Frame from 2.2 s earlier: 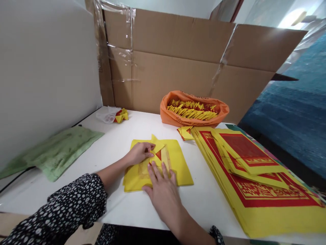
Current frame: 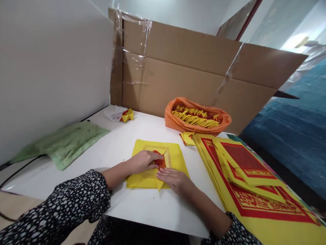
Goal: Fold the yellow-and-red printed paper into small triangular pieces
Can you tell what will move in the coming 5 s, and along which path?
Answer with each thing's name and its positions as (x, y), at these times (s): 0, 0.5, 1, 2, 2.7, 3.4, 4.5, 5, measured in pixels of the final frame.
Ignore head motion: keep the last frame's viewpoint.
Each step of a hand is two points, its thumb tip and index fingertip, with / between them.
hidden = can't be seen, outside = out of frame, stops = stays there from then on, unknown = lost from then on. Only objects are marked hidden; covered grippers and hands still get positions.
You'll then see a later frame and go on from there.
folded yellow-and-red paper piece: (160, 165) (159, 158) (162, 158) (164, 157) (157, 157) (152, 148) (155, 146) (158, 146)
left hand: (158, 167)/(164, 162) (157, 158)/(159, 160) (159, 157)/(155, 159) (158, 158)/(163, 150) (158, 152)/(157, 148) (151, 139)/(149, 144) (151, 138)/(153, 142) (157, 147)/(156, 146)
right hand: (164, 179)/(154, 177) (158, 161)/(160, 160) (153, 186)/(154, 168) (166, 176)/(169, 160) (157, 167)/(160, 157) (158, 152)/(161, 158) stops

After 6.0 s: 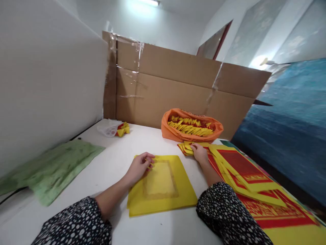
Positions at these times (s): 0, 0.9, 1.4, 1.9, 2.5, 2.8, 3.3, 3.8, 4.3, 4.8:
yellow paper sheet with red square: (160, 180) (160, 180) (160, 180) (169, 175) (169, 174) (169, 178) (171, 188) (169, 175) (169, 171) (168, 172)
left hand: (154, 160)/(155, 160) (156, 159)/(154, 163) (159, 176)/(160, 165) (165, 210)/(176, 193) (166, 216)/(177, 194) (166, 208)/(173, 193) (164, 188)/(170, 175) (167, 185)/(170, 174) (168, 183)/(170, 172) (170, 193)/(170, 174)
right hand: (191, 146)/(191, 146) (228, 168)/(230, 164) (185, 208)/(179, 189) (187, 203)/(182, 196) (189, 203)/(182, 197) (190, 187)/(187, 189) (180, 172)/(183, 176) (179, 166)/(182, 170) (180, 165)/(182, 170) (168, 187)/(167, 173)

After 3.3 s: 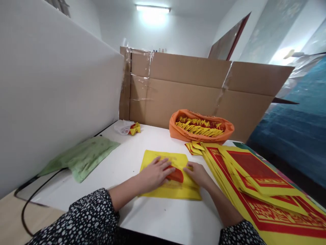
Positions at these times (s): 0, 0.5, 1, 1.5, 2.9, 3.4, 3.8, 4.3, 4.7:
yellow paper sheet with red square: (172, 174) (171, 169) (171, 167) (170, 166) (168, 169) stops
left hand: (168, 178)/(174, 168) (171, 177)/(175, 168) (172, 175)/(175, 166) (174, 183)/(175, 168) unknown
right hand: (185, 167)/(188, 171) (185, 161)/(187, 166) (185, 161)/(187, 166) (173, 179)/(172, 167) (163, 179)/(161, 169) (164, 179)/(160, 180) (165, 170)/(164, 165) (167, 172)/(160, 167) (167, 173)/(161, 168)

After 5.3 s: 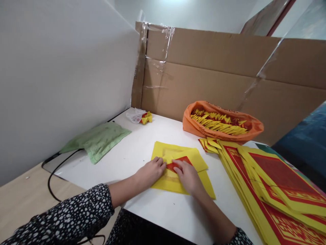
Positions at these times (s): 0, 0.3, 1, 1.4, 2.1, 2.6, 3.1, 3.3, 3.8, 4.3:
yellow paper sheet with red square: (179, 163) (178, 164) (182, 165) (183, 156) (178, 161) (181, 161) (182, 160) (183, 160) (183, 161) (187, 162)
left hand: (163, 169)/(165, 168) (177, 189)/(178, 169) (168, 166)/(174, 160) (175, 175)/(181, 164) (159, 162)/(165, 165) (163, 153)/(165, 148) (160, 150)/(165, 146) (160, 149)/(165, 145) (166, 166)/(170, 160) (178, 184)/(179, 167)
right hand: (177, 166)/(172, 160) (182, 172)/(175, 163) (189, 178)/(185, 175) (184, 160)/(184, 154) (185, 161)/(181, 155) (174, 159)/(175, 155) (175, 160)/(171, 156) (176, 160)/(171, 156) (179, 171)/(173, 167) (200, 160)/(200, 157)

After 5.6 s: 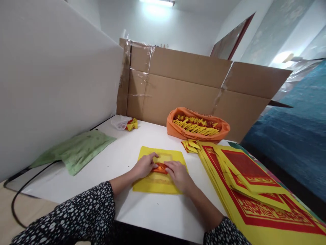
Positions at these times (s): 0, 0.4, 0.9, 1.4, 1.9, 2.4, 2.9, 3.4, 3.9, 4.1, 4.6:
left hand: (157, 164)/(159, 157) (158, 162)/(160, 162) (157, 162)/(160, 162) (157, 162)/(161, 164) (157, 162)/(161, 164) (156, 170)/(162, 162) (161, 163)/(162, 160) (158, 165)/(162, 166) (161, 177)/(166, 164) (160, 169)/(165, 163) (162, 163)/(157, 163)
right hand: (167, 167)/(163, 162) (168, 171)/(165, 163) (168, 170)/(164, 163) (168, 171)/(163, 167) (169, 173)/(162, 167) (160, 195)/(158, 170) (168, 176)/(174, 156) (171, 182)/(158, 172) (169, 173)/(165, 174) (165, 167)/(165, 169) (160, 186)/(160, 171)

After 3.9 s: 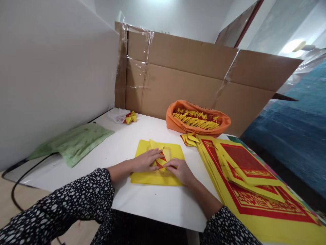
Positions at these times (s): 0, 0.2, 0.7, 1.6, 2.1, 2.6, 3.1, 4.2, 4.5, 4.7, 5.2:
yellow paper sheet with red square: (160, 158) (159, 156) (160, 155) (162, 153) (159, 154) (163, 148) (159, 169) (155, 166) (156, 167) (158, 163) (160, 160)
left hand: (158, 169)/(164, 158) (157, 163)/(163, 157) (160, 157)/(155, 157) (157, 155)/(159, 150) (154, 151)/(156, 144) (160, 156)/(156, 140) (154, 166)/(164, 162) (152, 179)/(160, 170) (154, 163)/(157, 167) (157, 159)/(155, 161) (157, 157)/(155, 159)
right hand: (166, 166)/(162, 167) (162, 160)/(163, 162) (157, 179)/(157, 164) (155, 183)/(157, 164) (160, 163)/(162, 151) (158, 159)/(168, 143) (166, 173)/(157, 171) unknown

